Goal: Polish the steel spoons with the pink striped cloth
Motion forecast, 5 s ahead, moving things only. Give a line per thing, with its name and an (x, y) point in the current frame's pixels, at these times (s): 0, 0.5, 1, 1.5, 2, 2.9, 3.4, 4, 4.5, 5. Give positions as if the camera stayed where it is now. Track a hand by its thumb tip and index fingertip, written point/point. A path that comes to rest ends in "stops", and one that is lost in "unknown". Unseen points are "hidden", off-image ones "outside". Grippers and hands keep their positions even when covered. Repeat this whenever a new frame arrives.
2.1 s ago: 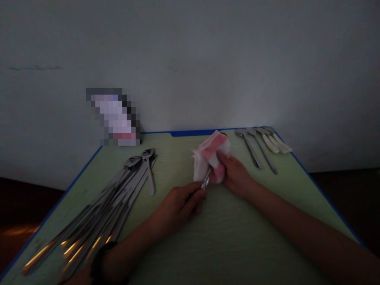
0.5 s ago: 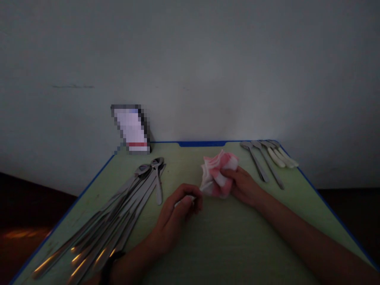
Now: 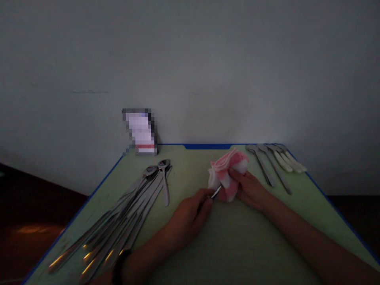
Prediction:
pink and white striped cloth: (227, 173) (215, 136) (219, 138) (217, 141) (211, 143) (218, 125) (240, 130) (235, 119) (227, 146) (224, 110)
long steel spoon: (217, 192) (212, 162) (205, 156) (208, 155) (205, 158) (219, 153) (208, 140) (199, 145) (201, 138) (228, 139)
left hand: (211, 201)/(216, 198) (211, 175)/(213, 186) (199, 162)/(200, 172) (174, 148)/(170, 151) (166, 142)/(163, 142) (221, 166)/(216, 184) (195, 141)/(181, 164) (186, 139)/(175, 159) (182, 130)/(172, 150) (226, 157)/(223, 172)
right hand: (229, 170)/(224, 171) (219, 141)/(215, 143) (226, 139)/(219, 141) (221, 142)/(213, 142) (213, 147)/(211, 149) (224, 111)/(206, 119) (242, 130)/(234, 124) (239, 111)/(233, 125) (224, 137)/(218, 132) (234, 97)/(226, 108)

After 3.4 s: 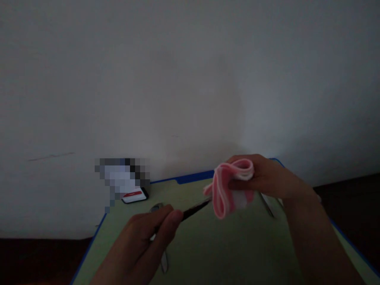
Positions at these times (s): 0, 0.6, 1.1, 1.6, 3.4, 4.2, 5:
pink and white striped cloth: (230, 188) (223, 174) (219, 205) (209, 165) (210, 174) (202, 179) (226, 197)
long steel spoon: (196, 208) (188, 209) (188, 206) (218, 200) (189, 201) (178, 200) (189, 212)
left hand: (181, 214)/(170, 243) (171, 211)/(162, 239) (165, 206)/(156, 236) (219, 220)/(219, 235) (181, 203)/(182, 225) (172, 202)/(171, 220) (171, 216)/(174, 215)
right hand: (232, 188)/(223, 178) (225, 167)/(222, 178) (214, 199)/(207, 182) (217, 151)/(211, 160) (211, 162)/(213, 173) (218, 161)/(202, 173) (228, 184)/(219, 186)

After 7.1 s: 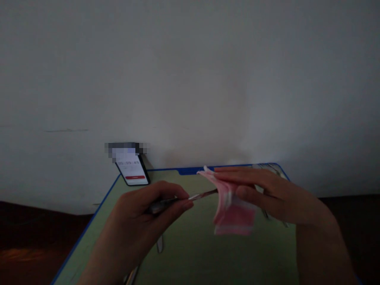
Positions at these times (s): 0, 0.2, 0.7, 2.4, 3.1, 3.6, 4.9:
pink and white striped cloth: (232, 204) (233, 207) (235, 193) (231, 166) (228, 216) (244, 241) (230, 246)
long steel spoon: (197, 197) (198, 201) (198, 193) (218, 190) (206, 194) (208, 219) (205, 220)
left hand: (190, 201)/(185, 200) (191, 206)/(188, 206) (191, 196)/(192, 192) (211, 213)/(206, 225) (185, 192)/(182, 179) (178, 232)/(178, 219) (200, 209)/(187, 239)
right hand: (237, 191)/(217, 172) (226, 202)/(213, 177) (227, 177)/(233, 185) (229, 158)/(214, 161) (216, 203)/(222, 208) (222, 226)/(226, 226) (211, 226)/(218, 231)

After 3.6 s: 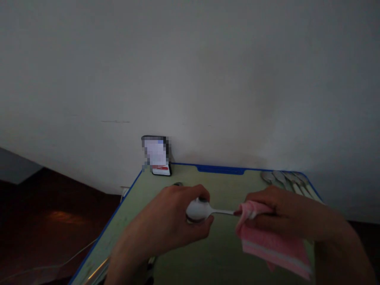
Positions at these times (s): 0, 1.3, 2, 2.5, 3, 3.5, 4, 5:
pink and white striped cloth: (272, 240) (258, 242) (269, 244) (280, 231) (269, 234) stops
long steel spoon: (235, 213) (232, 213) (239, 215) (245, 207) (242, 210) stops
left hand: (208, 218)/(207, 207) (230, 202)/(214, 227) (248, 223)/(231, 223) (225, 217)/(222, 203) (236, 232)/(242, 213) (234, 230)/(242, 211) (232, 230)/(240, 207) (234, 227)/(235, 213)
right hand: (250, 221)/(251, 224) (240, 219)/(244, 227) (248, 221)/(249, 227) (261, 211)/(261, 220) (252, 213)/(256, 220) (250, 212)/(255, 220) (250, 212)/(255, 220) (252, 211)/(259, 218)

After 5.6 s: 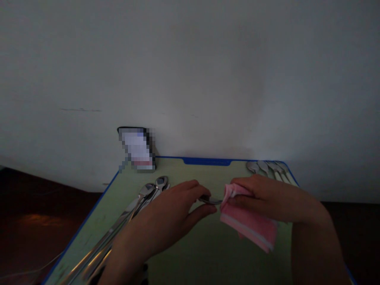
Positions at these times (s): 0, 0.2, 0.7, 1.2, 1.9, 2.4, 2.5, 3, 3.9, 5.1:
pink and white striped cloth: (247, 219) (246, 217) (244, 216) (245, 208) (245, 209) (247, 213) (247, 213) (247, 215) stops
long steel spoon: (222, 201) (222, 201) (222, 193) (224, 179) (224, 181) (226, 184) (225, 184) (226, 186) stops
left hand: (214, 207)/(213, 203) (213, 206)/(205, 213) (206, 191)/(204, 194) (206, 193)/(208, 166) (207, 194)/(210, 167) (207, 194)/(210, 171) (208, 196)/(210, 171) (208, 200)/(211, 174) (208, 199)/(213, 176) (210, 201)/(215, 177)
right hand: (231, 202)/(238, 206) (231, 202)/(238, 207) (230, 203)/(233, 203) (231, 188)/(227, 191) (232, 193)/(229, 195) (233, 197)/(231, 197) (233, 197)/(230, 198) (232, 198)/(233, 198) (234, 200)/(232, 200) (233, 202)/(231, 202)

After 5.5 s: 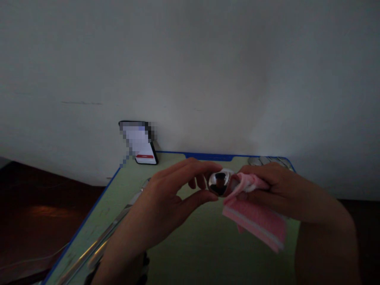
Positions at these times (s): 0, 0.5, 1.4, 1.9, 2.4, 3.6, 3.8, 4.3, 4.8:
pink and white striped cloth: (254, 212) (254, 212) (254, 212) (254, 213) (253, 212) (252, 213) (252, 213) (272, 220) (236, 212)
long steel spoon: (231, 182) (231, 182) (231, 182) (231, 183) (231, 183) (231, 184) (231, 184) (243, 197) (219, 180)
left hand: (215, 194)/(220, 171) (215, 195)/(220, 172) (215, 195)/(222, 171) (215, 197)/(221, 172) (214, 195)/(222, 172) (215, 197)/(223, 174) (215, 197)/(223, 174) (196, 197)/(197, 197) (205, 169)/(210, 151)
right hand: (239, 197)/(236, 196) (239, 196)/(237, 196) (238, 198)/(236, 197) (240, 199)/(238, 197) (239, 200)/(238, 198) (238, 203)/(237, 200) (238, 202)/(237, 199) (259, 213)/(252, 206) (228, 198)/(235, 199)

